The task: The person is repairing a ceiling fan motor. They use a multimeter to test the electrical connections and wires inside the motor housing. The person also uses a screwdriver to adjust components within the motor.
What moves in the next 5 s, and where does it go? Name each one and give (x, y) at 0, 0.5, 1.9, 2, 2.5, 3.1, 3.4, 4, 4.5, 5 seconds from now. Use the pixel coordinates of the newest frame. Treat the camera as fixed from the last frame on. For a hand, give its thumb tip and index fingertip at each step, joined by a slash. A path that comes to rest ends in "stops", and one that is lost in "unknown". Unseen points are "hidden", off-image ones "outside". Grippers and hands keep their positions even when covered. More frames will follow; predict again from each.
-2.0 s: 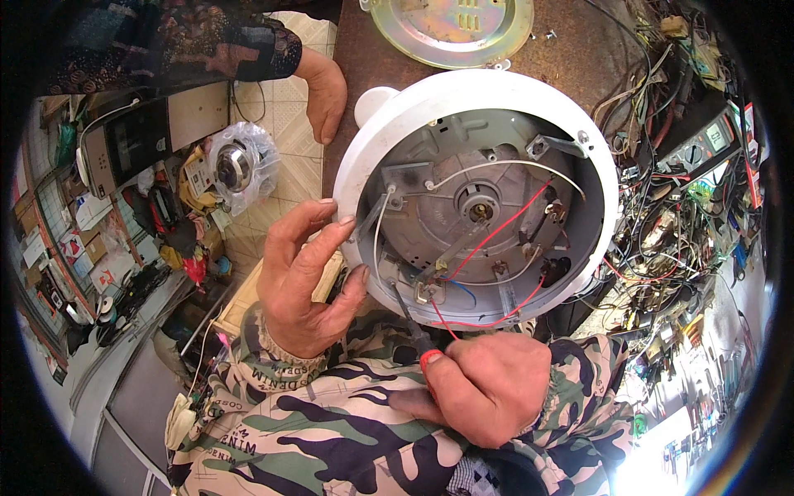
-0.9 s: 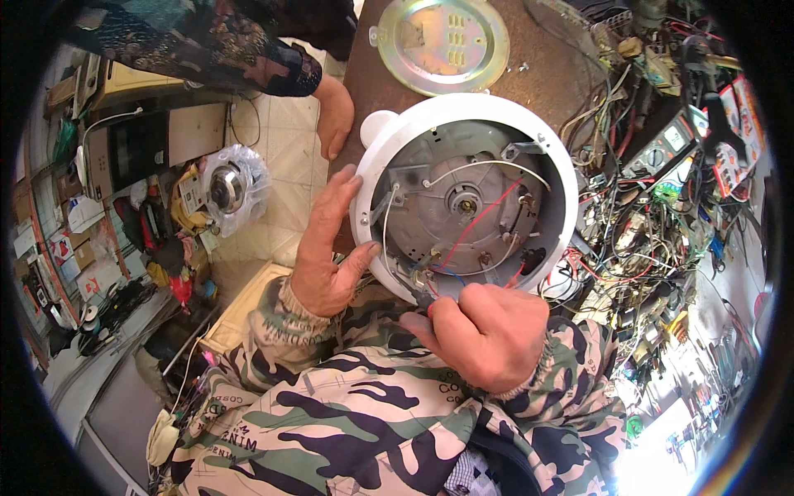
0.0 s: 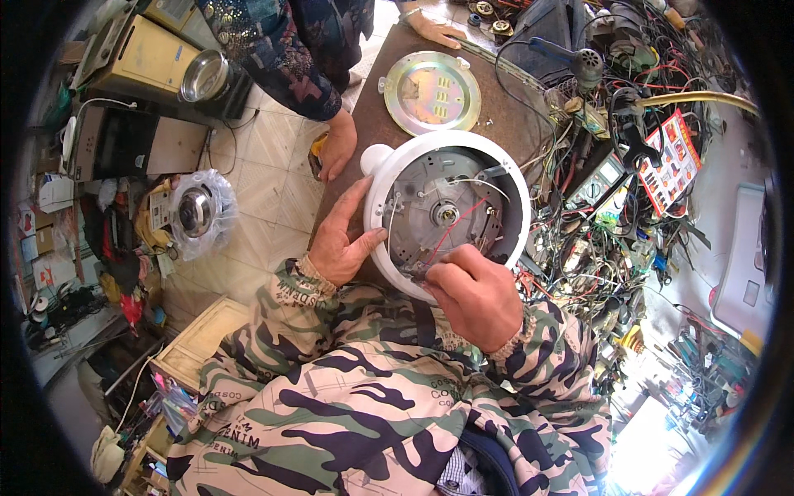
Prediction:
red and black screwdriver: (428, 281) (429, 276) (418, 276) (418, 273) (503, 253) (539, 244) (531, 241) stops
left hand: (385, 233)/(368, 177) (384, 233)/(369, 179) (383, 233)/(371, 180) (384, 232)/(371, 180) (380, 229)/(368, 178) (380, 260)/(406, 250) (383, 259)/(391, 256) (388, 258)/(395, 254) (394, 265)/(408, 258) (388, 260)/(404, 254)
right hand: (419, 286)/(441, 279) (433, 287)/(440, 275) (419, 279)/(425, 268) (419, 280)/(426, 269) (414, 273)/(422, 267) (539, 253)/(540, 243) (519, 253)/(538, 247) (487, 292)/(490, 281) (426, 300)/(433, 294) (425, 294)/(430, 286)

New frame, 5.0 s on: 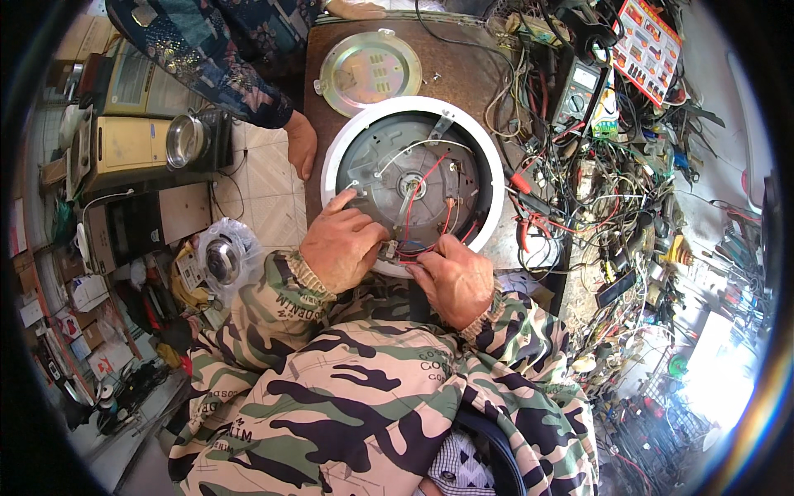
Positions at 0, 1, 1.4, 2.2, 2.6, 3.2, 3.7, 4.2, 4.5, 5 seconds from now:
left hand: (371, 247)/(383, 237) (374, 247)/(382, 237) (376, 248)/(379, 241) (379, 249)/(380, 242) (377, 251)/(379, 244) (379, 249)/(378, 241) (383, 250)/(382, 243) (382, 246)/(379, 244) stops
right hand: (420, 270)/(422, 260) (420, 260)/(423, 255) (412, 256)/(422, 256) (409, 256)/(420, 256) (408, 257)/(421, 257) (406, 257)/(418, 258) (531, 243)/(535, 233) (499, 250)/(501, 245) (510, 203)/(512, 198) (499, 176)/(502, 170)

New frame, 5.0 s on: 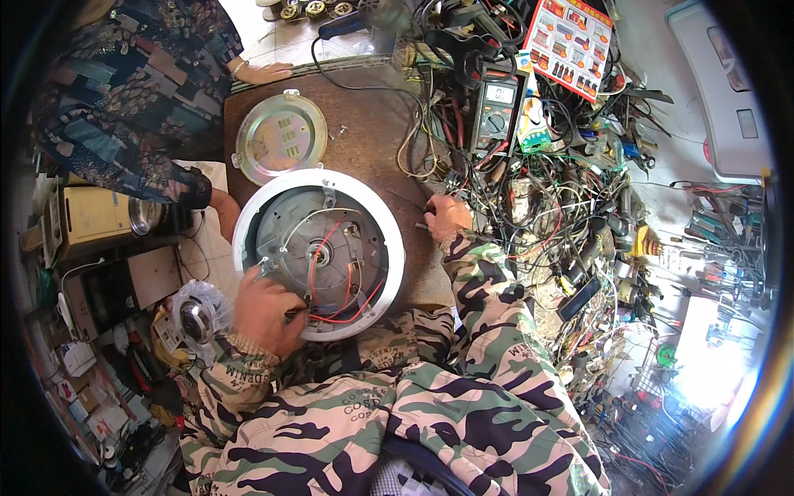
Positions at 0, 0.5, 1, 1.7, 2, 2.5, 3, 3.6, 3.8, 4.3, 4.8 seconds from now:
right hand: (428, 214)/(432, 207) (391, 189)/(395, 178) (390, 166)/(391, 161) (327, 314)/(320, 304) (332, 314)/(325, 304) (336, 324)/(327, 313) (334, 322)/(328, 314) (334, 320)/(329, 312) (335, 319)/(330, 310) (332, 319)/(325, 306) (334, 314)/(334, 303)

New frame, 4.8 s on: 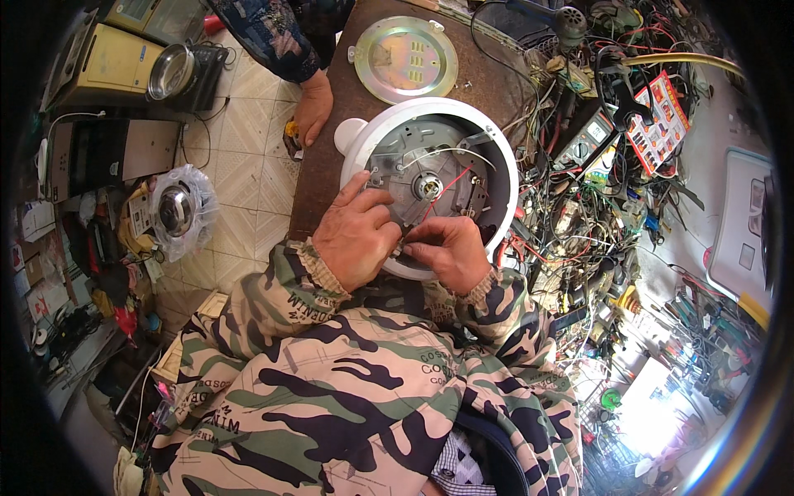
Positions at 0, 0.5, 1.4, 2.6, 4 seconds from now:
red and black screwdriver: (518, 211) (518, 211) (518, 211) (543, 210) (440, 261)
right hand: (411, 251)/(410, 240) (407, 248)/(415, 238) (394, 241)/(402, 225) (547, 218)/(554, 211) (440, 277)/(458, 249)

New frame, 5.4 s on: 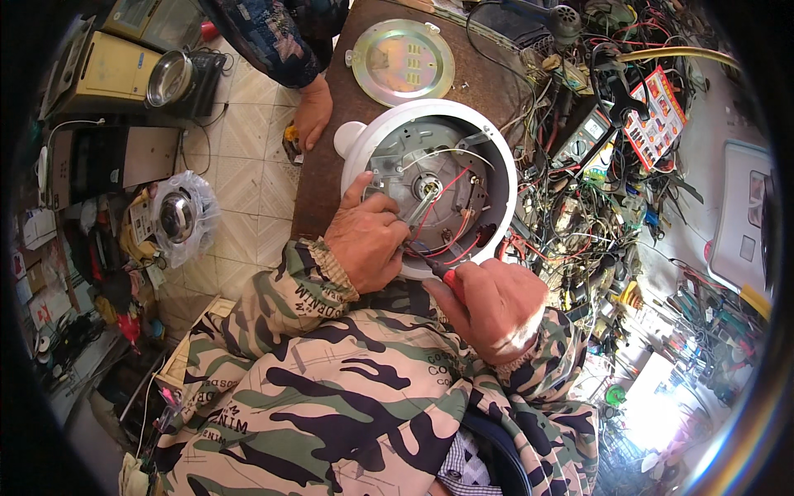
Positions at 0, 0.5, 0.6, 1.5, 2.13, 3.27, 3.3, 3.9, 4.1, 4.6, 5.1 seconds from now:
red and black screwdriver: (447, 275) (447, 277) (446, 273) (439, 270) (436, 266) (518, 273) (542, 262) (509, 224) stops
left hand: (394, 255)/(403, 238) (394, 255)/(401, 237) (394, 255)/(401, 237) (395, 255)/(401, 237) (397, 253)/(400, 237) (389, 253)/(394, 241) (387, 254)/(392, 240) (415, 280)/(422, 272) (431, 295)/(435, 285) (441, 303)/(451, 291) (488, 318)/(512, 283)
right hand: (445, 291)/(459, 279) (448, 293)/(458, 273) (445, 290)/(456, 271) (440, 296)/(451, 270) (449, 293)/(445, 270) (530, 278)/(542, 267) (555, 268)/(567, 259) (446, 239)/(453, 221) (540, 244)/(547, 241) (578, 217)/(577, 223) (530, 330)/(533, 319)

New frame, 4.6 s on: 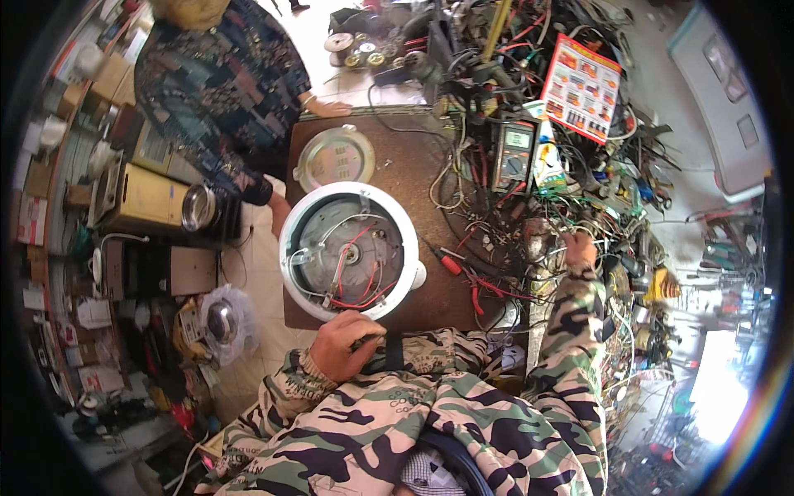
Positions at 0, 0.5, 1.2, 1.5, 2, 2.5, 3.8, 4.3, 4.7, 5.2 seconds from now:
multimeter probe with black lead: hidden (429, 347) (388, 360) (329, 313) (332, 327) (296, 325) (313, 314) stops
multimeter probe with red lead: hidden (442, 338) (424, 344) (461, 333) (444, 330) (504, 292) (398, 283) (374, 276) (376, 269) (377, 268)
left hand: (377, 342)/(381, 329) (424, 350)/(428, 310) (390, 370)/(392, 358) (328, 321)/(319, 313) (329, 337)/(327, 329) (296, 318)/(297, 305) (322, 314)/(324, 302) (317, 317)/(319, 306) stops
right hand: (564, 235)/(569, 241) (466, 355)/(456, 341) (395, 359)/(383, 340) (454, 339)/(463, 337) (435, 334)/(435, 322) (514, 306)/(523, 290) (386, 280)/(386, 267) (366, 277)/(369, 268) stops

